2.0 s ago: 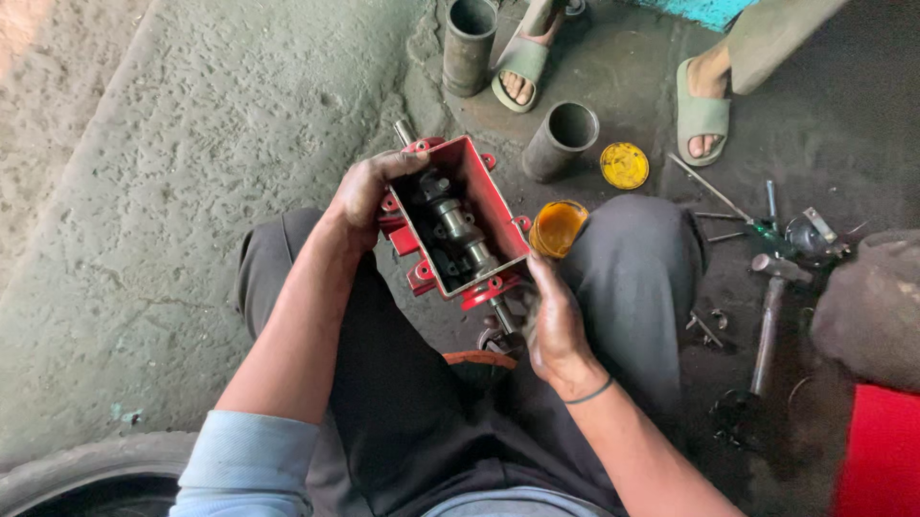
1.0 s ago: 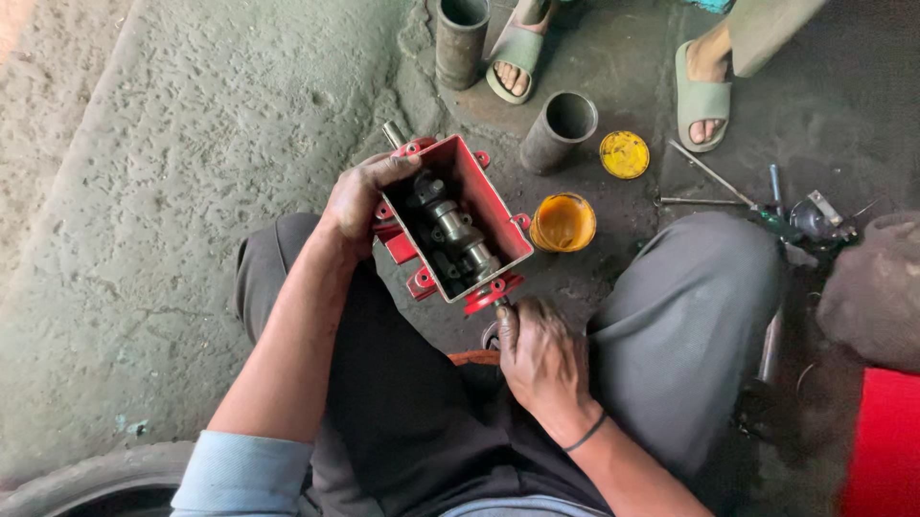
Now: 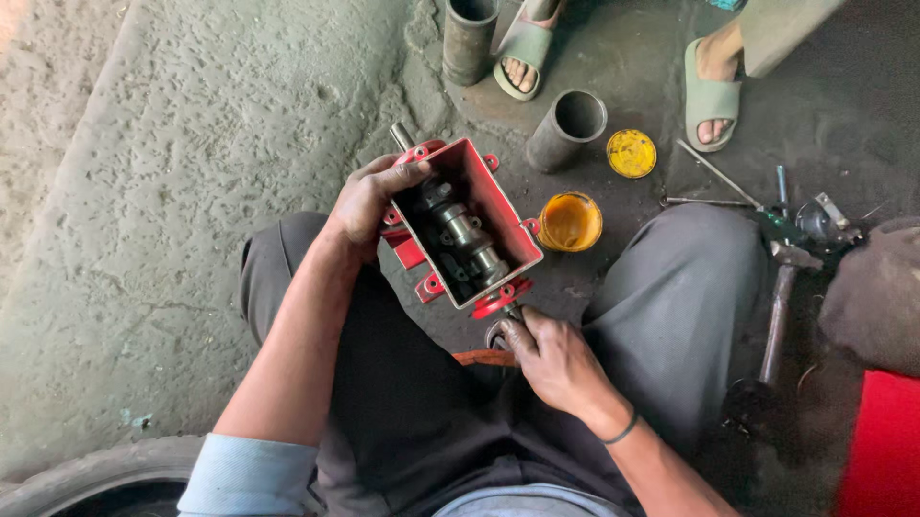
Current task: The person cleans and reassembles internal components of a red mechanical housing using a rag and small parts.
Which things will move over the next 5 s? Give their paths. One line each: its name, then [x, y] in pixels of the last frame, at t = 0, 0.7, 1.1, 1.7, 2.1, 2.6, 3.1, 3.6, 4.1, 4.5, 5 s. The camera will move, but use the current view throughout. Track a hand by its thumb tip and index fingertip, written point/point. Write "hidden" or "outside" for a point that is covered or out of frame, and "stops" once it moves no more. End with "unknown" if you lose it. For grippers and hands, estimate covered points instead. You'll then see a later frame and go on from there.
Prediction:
red metal housing with crankshaft: [464, 224] [463, 234] [461, 249] [424, 244] [394, 244] [428, 243] [432, 239] [430, 231] [433, 233] [444, 226] [448, 224]
T-handle socket wrench: [699, 324] [699, 324] [699, 324] [699, 324] [699, 324] [692, 314] [680, 330] [670, 313] [689, 289] [725, 101] [533, 219]
left hand: [421, 166]/[432, 154] [434, 174]/[400, 135] [454, 234]/[442, 164] [433, 233]/[423, 167] [405, 226]/[405, 170] [435, 222]/[411, 153] [437, 164]/[416, 156] [426, 141]/[409, 143] [431, 150]/[414, 150] [438, 142]/[417, 147] [433, 137]/[417, 142]
right hand: [507, 324]/[521, 333] [482, 325]/[504, 325] [464, 341]/[468, 356] [639, 282]/[636, 285] [653, 336]/[652, 351] [636, 336]/[647, 350] [635, 337]/[647, 355] [632, 340]/[642, 348] [654, 317]/[654, 317] [700, 245]/[684, 224] [641, 261]/[650, 278]

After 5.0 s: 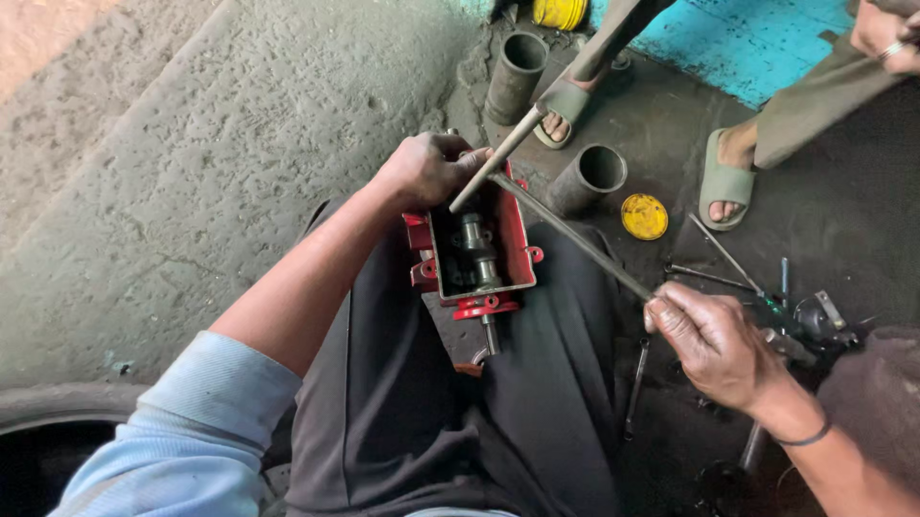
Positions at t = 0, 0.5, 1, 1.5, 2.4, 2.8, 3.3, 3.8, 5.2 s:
T-handle socket wrench: [572, 237] [607, 244] [578, 274] [662, 234] [598, 243] [628, 232] [704, 277] [642, 412] hidden
left hand: [487, 156]/[467, 160] [490, 155]/[467, 162] [493, 154]/[471, 158] [491, 158]/[469, 159] [502, 170]/[481, 170] [498, 166]/[477, 165] [498, 173]/[480, 171] [488, 171]/[472, 172] [482, 149]/[451, 156]
right hand: [657, 304]/[661, 324] [675, 316]/[674, 324] [658, 329]/[680, 342] [697, 316]/[693, 334] [647, 322]/[654, 343] [664, 312]/[662, 325] [697, 345]/[682, 357] [646, 460]/[651, 469] [495, 318]/[506, 333]

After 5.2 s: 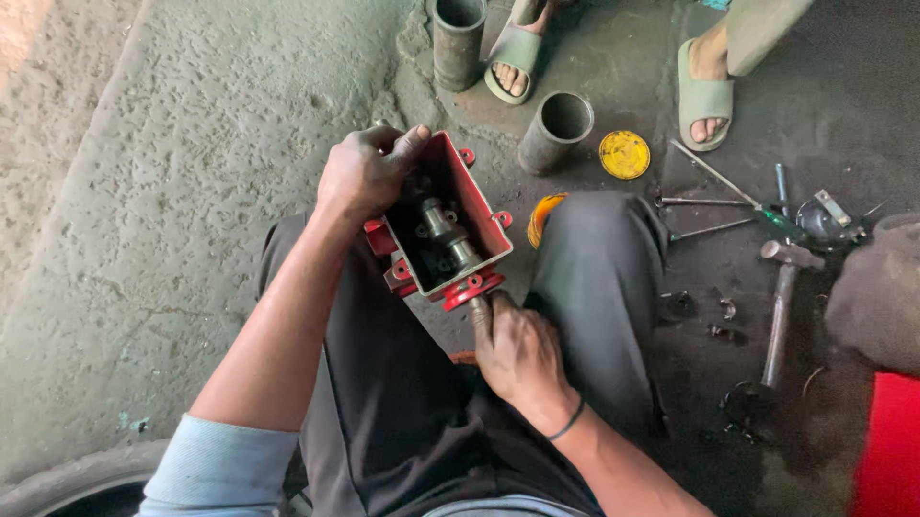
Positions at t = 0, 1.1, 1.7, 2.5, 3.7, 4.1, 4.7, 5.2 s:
red metal housing with crankshaft: [441, 217] [437, 222] [441, 227] [408, 223] [410, 231] [412, 241] [427, 220] [449, 242]
curved metal bearing cap: [727, 307] [727, 307] [727, 307] [727, 307] [727, 307] [727, 307] [727, 307] [725, 279]
left hand: [423, 130]/[397, 143] [423, 136]/[405, 144] [430, 143]/[412, 149] [412, 140]/[396, 136] [608, 354]/[602, 368] [625, 321]/[624, 309] [475, 182]/[471, 156] [502, 177]/[499, 154]
right hand: [482, 301]/[499, 312] [462, 317]/[480, 319] [454, 309]/[453, 331] [517, 330]/[523, 293] [695, 395]/[687, 400] [682, 362]/[682, 368] [712, 313]/[739, 303] [696, 293]/[717, 299]

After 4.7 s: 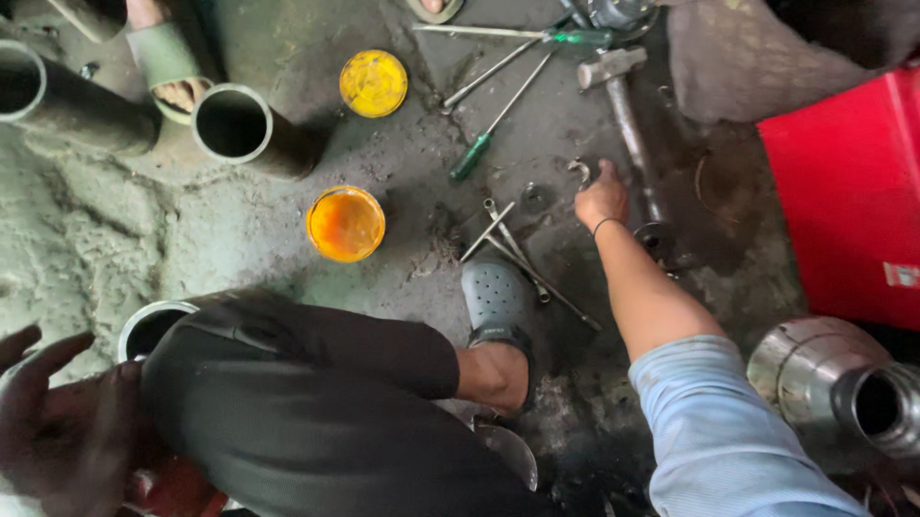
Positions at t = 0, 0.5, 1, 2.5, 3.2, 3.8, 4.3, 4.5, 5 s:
red metal housing with crankshaft: [122, 452] [145, 494] outside outside stops
curved metal bearing cap: [579, 171] [567, 159] [465, 221] outside outside outside outside hidden hidden
dirty grey rag: [440, 241] [440, 241] [440, 241] hidden hidden [400, 278] outside outside outside
left hand: [132, 374]/[87, 357] [137, 366]/[101, 348] [110, 428]/[50, 397] outside outside outside outside outside outside
right hand: [584, 187]/[604, 158] [560, 174]/[583, 165] [482, 228]/[502, 210] outside [378, 304]/[383, 294] [421, 275]/[417, 251] outside outside outside

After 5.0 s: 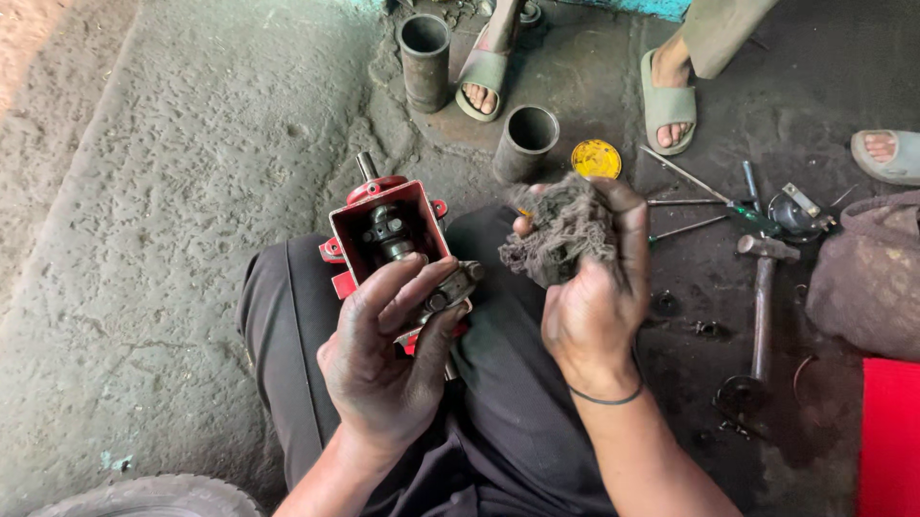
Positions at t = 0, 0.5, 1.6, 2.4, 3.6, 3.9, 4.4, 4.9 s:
curved metal bearing cap: [450, 289] [470, 299] [487, 298] [467, 286] [348, 222] [351, 232] [384, 221] [371, 219]
dirty grey rag: [561, 230] [501, 272] [546, 271] [487, 339] [477, 351] [503, 360] [531, 357] [572, 363]
left hand: [455, 310]/[415, 261] [480, 317]/[456, 280] [472, 315]/[487, 307] [436, 290]/[463, 292] [344, 231]/[372, 238] [338, 219]/[376, 235] [354, 218]/[390, 233] [347, 215]/[371, 234]
right hand: [582, 211]/[581, 185] [498, 251]/[490, 232] [552, 244]/[540, 222] [504, 325]/[494, 309] [498, 361]/[491, 314] [506, 356]/[501, 374] [542, 322]/[544, 346] [583, 320]/[581, 341]

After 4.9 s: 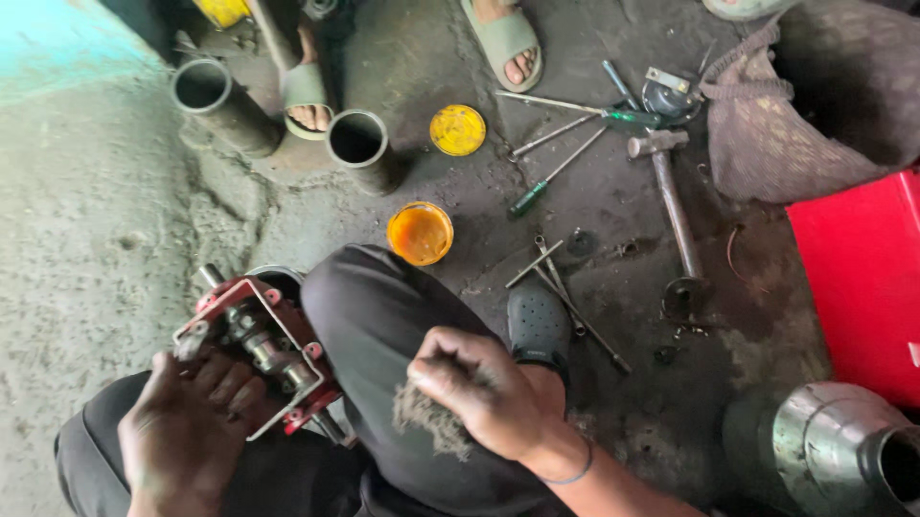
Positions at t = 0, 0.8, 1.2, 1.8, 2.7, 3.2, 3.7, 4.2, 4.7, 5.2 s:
steel ring spanner: [559, 284] [559, 284] [559, 284] [559, 284] [541, 270] [579, 270] hidden hidden hidden [441, 275]
curved metal bearing cap: [191, 342] [225, 313] [210, 315] [198, 316] [189, 323] [184, 327] [193, 352] [170, 368] [222, 337] [288, 327]
dirty grey rag: [431, 414] hidden hidden hidden hidden hidden hidden [740, 208] [325, 330] [283, 289]
left hand: [162, 351]/[196, 360] [198, 320]/[235, 320] [183, 323]/[213, 330] [177, 320]/[207, 326] [199, 324]/[227, 328] [192, 323]/[218, 326] [166, 363]/[197, 371] [148, 381]/[195, 348] [205, 360]/[235, 350] [300, 347]/[310, 329]
right hand: [414, 374]/[424, 394] [586, 263]/[593, 255] [569, 294]/[572, 288] [569, 303]/[574, 298] [554, 299]/[566, 291] [593, 298]/[604, 294] [637, 252]/[644, 250] [761, 237]/[832, 158] [341, 309]/[307, 262] [289, 285]/[288, 274]

